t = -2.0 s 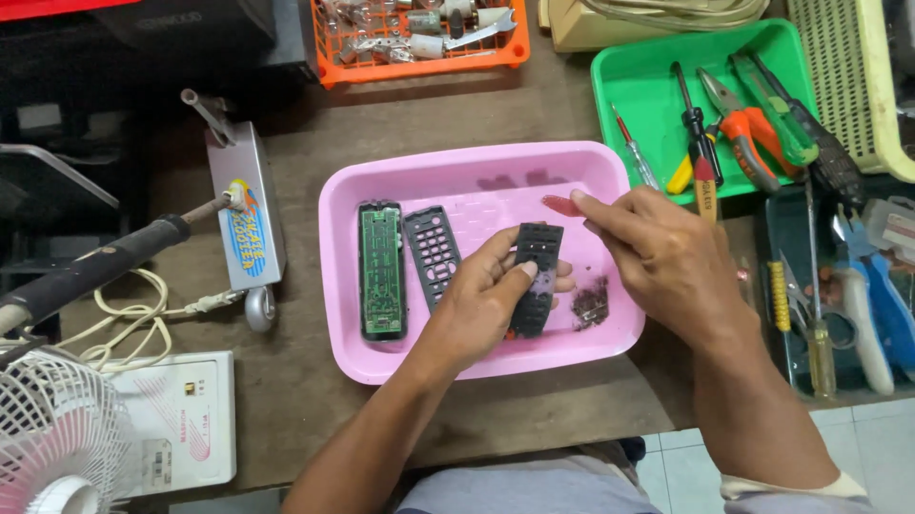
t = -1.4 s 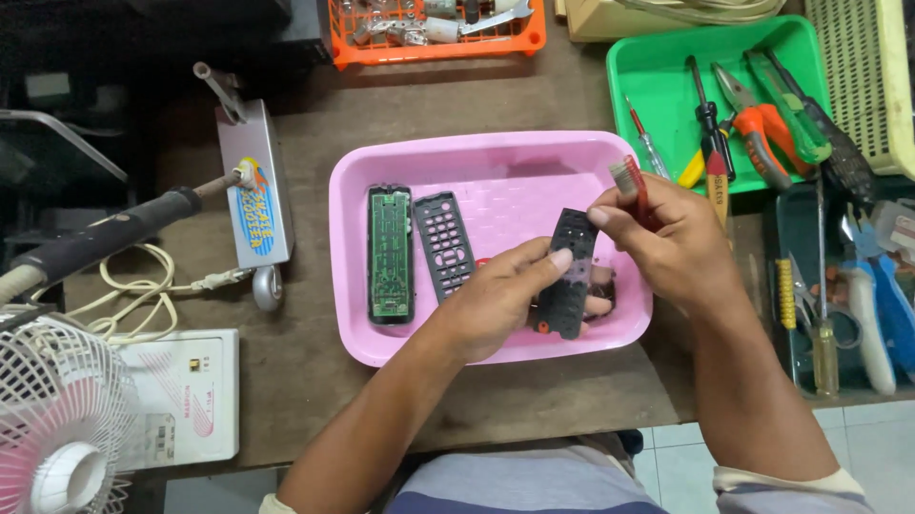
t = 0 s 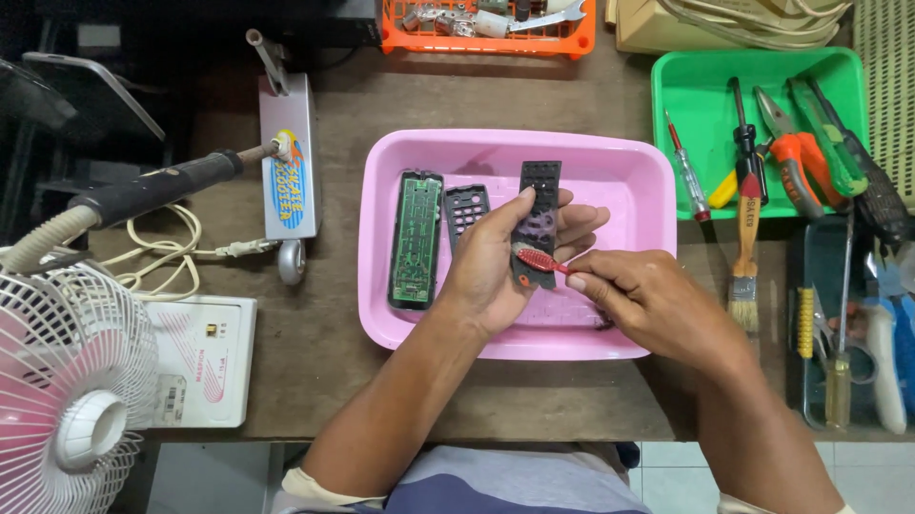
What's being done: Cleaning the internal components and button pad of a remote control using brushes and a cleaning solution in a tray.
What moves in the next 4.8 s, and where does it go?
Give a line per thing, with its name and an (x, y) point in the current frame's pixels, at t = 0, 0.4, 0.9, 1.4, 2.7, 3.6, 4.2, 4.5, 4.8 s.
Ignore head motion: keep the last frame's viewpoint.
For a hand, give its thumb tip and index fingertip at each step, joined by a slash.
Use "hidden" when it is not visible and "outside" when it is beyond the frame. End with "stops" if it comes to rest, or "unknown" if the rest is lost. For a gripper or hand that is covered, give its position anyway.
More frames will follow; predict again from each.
black rubber button pad: (538, 224) (522, 217) (537, 224) (519, 216) (536, 221) (566, 221) (539, 212) (541, 215) (547, 222)
red toothbrush: (563, 268) (560, 287) (574, 250) (574, 293) (576, 280) (657, 230) (598, 247) (595, 248) (597, 233)
left hand: (532, 191)/(574, 192) (516, 184)/(556, 182) (526, 195)/(566, 198) (509, 188)/(548, 190) (528, 196)/(564, 202) (586, 240)/(585, 223) (571, 221)/(562, 209) (578, 223)/(575, 207) (581, 233)/(576, 214)
right hand: (572, 271)/(565, 291) (565, 287)/(567, 310) (586, 264)/(579, 270) (596, 303)/(585, 308) (586, 294)/(583, 297) (619, 251)/(615, 255) (613, 267)/(605, 258) (603, 257)/(602, 219) (605, 244)/(583, 207)

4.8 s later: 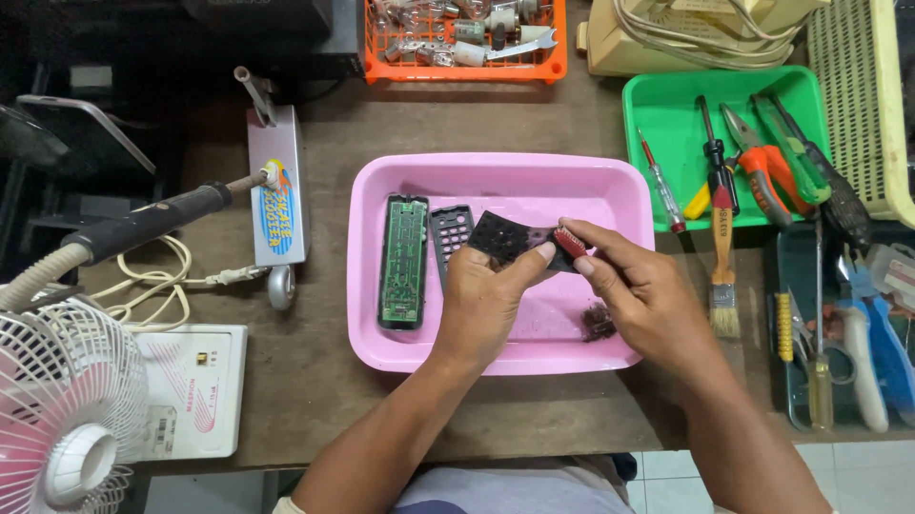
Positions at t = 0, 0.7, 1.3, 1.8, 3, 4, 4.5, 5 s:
black rubber button pad: (526, 240) (528, 242) (517, 236) (519, 240) (545, 256) (580, 236) (583, 243) (586, 245)
red toothbrush: (575, 248) (585, 234) (590, 234) (576, 253) (590, 238) (641, 243) (630, 240) (631, 243)
left hand: (559, 249)/(554, 231) (565, 246)/(551, 219) (552, 243)/(536, 227) (552, 247)/(541, 230) (535, 240)/(560, 236) unknown
right hand: (582, 259)/(560, 224) (594, 249)/(578, 207) (594, 252)/(578, 207) (580, 258)/(557, 219) (591, 249)/(581, 223) (597, 262)/(607, 251) (596, 266)/(605, 258) (594, 267)/(603, 258)

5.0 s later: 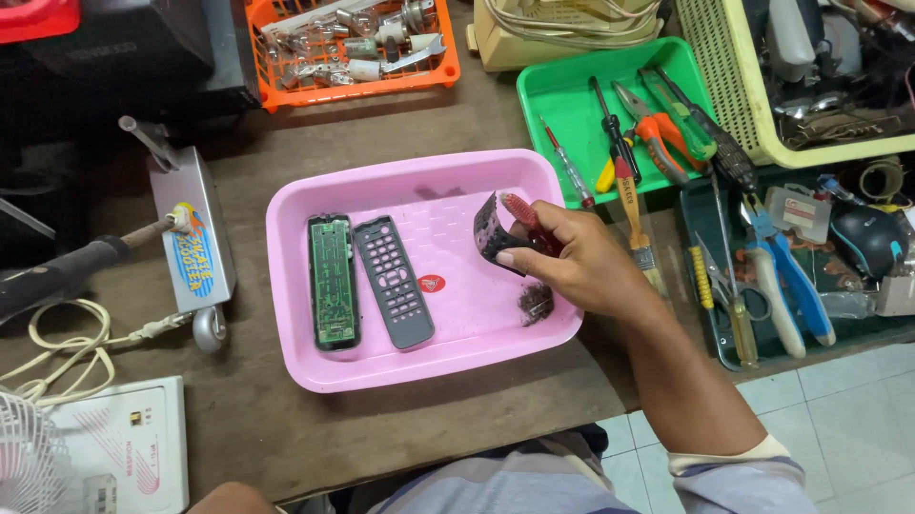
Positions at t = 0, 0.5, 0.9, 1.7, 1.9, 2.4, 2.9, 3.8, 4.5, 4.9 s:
black rubber button pad: (495, 234) (504, 232) (459, 240) (448, 244) (451, 250) (465, 259) (467, 260) (480, 266) (484, 263) (486, 273)
red toothbrush: (535, 226) (554, 220) (519, 229) (479, 229) (465, 249) (491, 215) (490, 259) (469, 250) (467, 265) (478, 235)
right hand: (505, 254)/(513, 244) (522, 249)/(534, 241) (513, 246)/(503, 262) (492, 245)/(471, 209) (477, 258)/(453, 223) (495, 236)/(476, 203) (498, 264)/(480, 250) (479, 256)/(463, 243) (488, 269)/(472, 256) (489, 246)/(475, 231)

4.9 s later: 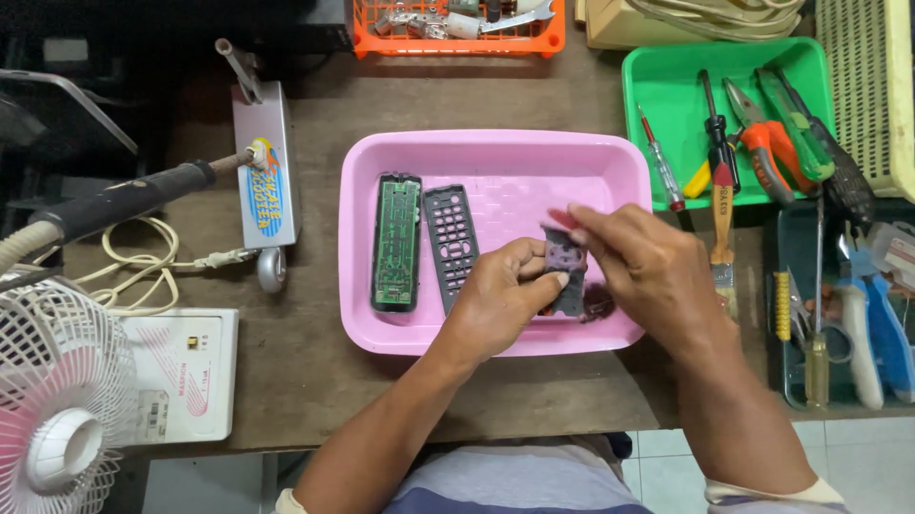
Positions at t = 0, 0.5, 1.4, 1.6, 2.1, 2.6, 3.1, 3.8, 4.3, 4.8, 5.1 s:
black rubber button pad: (565, 263) (574, 241) (553, 246) (552, 254) (556, 259) (557, 267) (567, 269) (559, 271) stops
red toothbrush: (569, 221) (652, 213) (603, 224) (583, 246) (588, 250) (581, 252) (604, 246) (587, 259) (608, 245) (603, 261) (596, 259)
left hand: (562, 282)/(570, 257) (566, 272)/(562, 224) (540, 234)/(562, 215) (544, 239)/(568, 223) (542, 241)/(565, 233) (546, 248)/(567, 240) (554, 253)/(562, 252) (546, 250)/(559, 255) stops
right hand: (578, 236)/(566, 217) (604, 230)/(607, 205) (614, 236)/(604, 220) (586, 252)/(591, 254) (590, 256)/(595, 261) (589, 257)/(593, 259) (609, 254)/(612, 259) (602, 269)/(589, 248) (621, 261)/(608, 238) (615, 274)/(601, 253) (614, 274)/(600, 253)

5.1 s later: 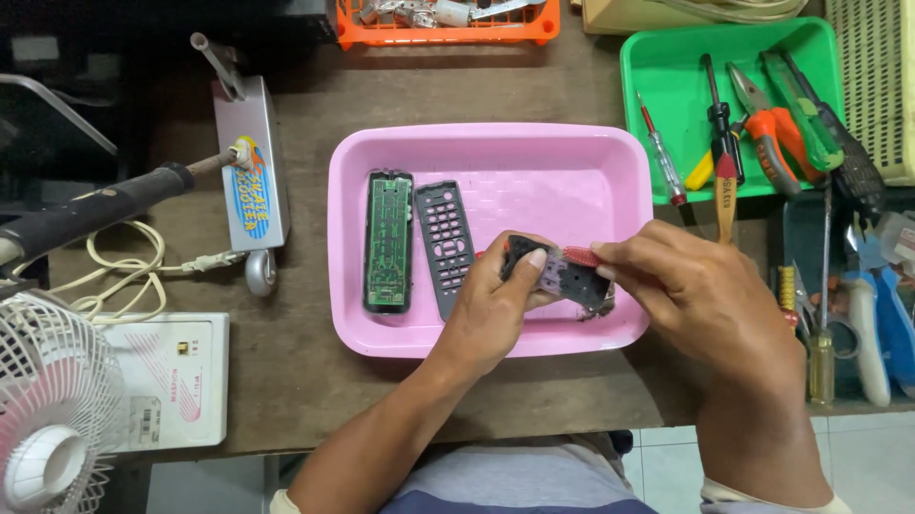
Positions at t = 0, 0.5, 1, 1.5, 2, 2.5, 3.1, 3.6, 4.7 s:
black rubber button pad: (555, 274) (554, 271) (548, 263) (575, 281) (636, 293) (599, 305) (572, 320) (575, 324) (575, 327)
red toothbrush: (592, 260) (596, 258) (598, 249) (665, 270) (734, 311) (682, 343) (621, 319) (608, 297) (599, 259)
left hand: (539, 254)/(554, 257) (540, 253)/(554, 253) (534, 249)/(546, 247) (551, 257)/(572, 265) (542, 261)/(556, 280) (564, 291)/(616, 289) (585, 317)/(600, 274) (580, 326)/(593, 259) (582, 327)/(602, 265)
right hand: (611, 275)/(596, 254) (610, 274)/(593, 251) (614, 262)/(592, 237) (617, 292)/(613, 282) (684, 307)/(676, 299) (634, 338)/(632, 328) (629, 336)/(614, 308) (620, 312)/(610, 284) (618, 277)/(604, 251)

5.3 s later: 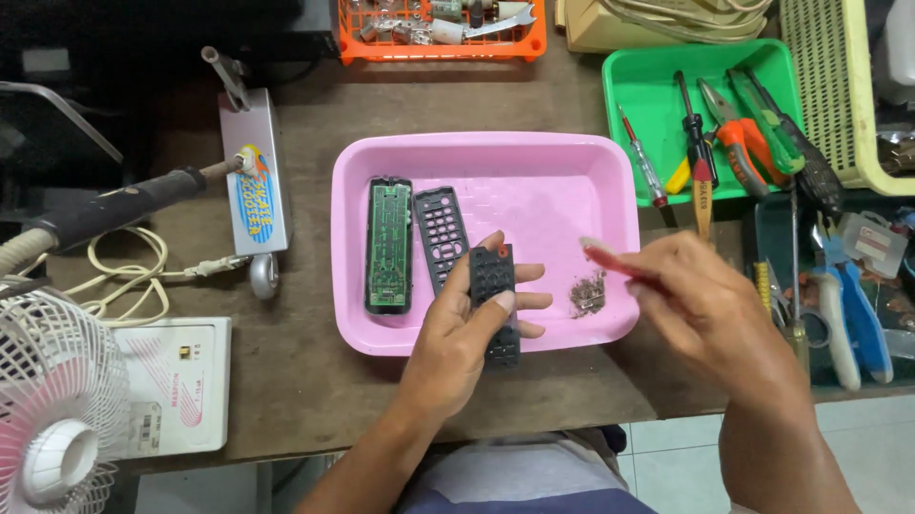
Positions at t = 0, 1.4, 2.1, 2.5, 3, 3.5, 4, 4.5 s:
black rubber button pad: (493, 303) (389, 340) (383, 349) (384, 345) (395, 346) (409, 343) (406, 347) (415, 340)
red toothbrush: (635, 270) (464, 371) (461, 381) (458, 378) (468, 381) (481, 382) (479, 387) (487, 382)
wooden paintbrush with red tip: (703, 208) (679, 244) (556, 276) (559, 280) (567, 303) (600, 241) (625, 274) (622, 293)
left hand: (516, 297)/(506, 237) (421, 326)/(407, 290) (415, 334)/(404, 299) (417, 332)/(406, 297) (427, 331)/(416, 293) (442, 330)/(430, 292) (439, 332)/(430, 292) (451, 327)/(441, 293)
right hand: (627, 295)/(603, 255) (660, 252)/(670, 227) (575, 287)/(548, 267) (573, 275)/(573, 272) (600, 314)/(561, 298) (626, 266)/(591, 248) (634, 275)/(593, 263) (620, 302)/(581, 287)

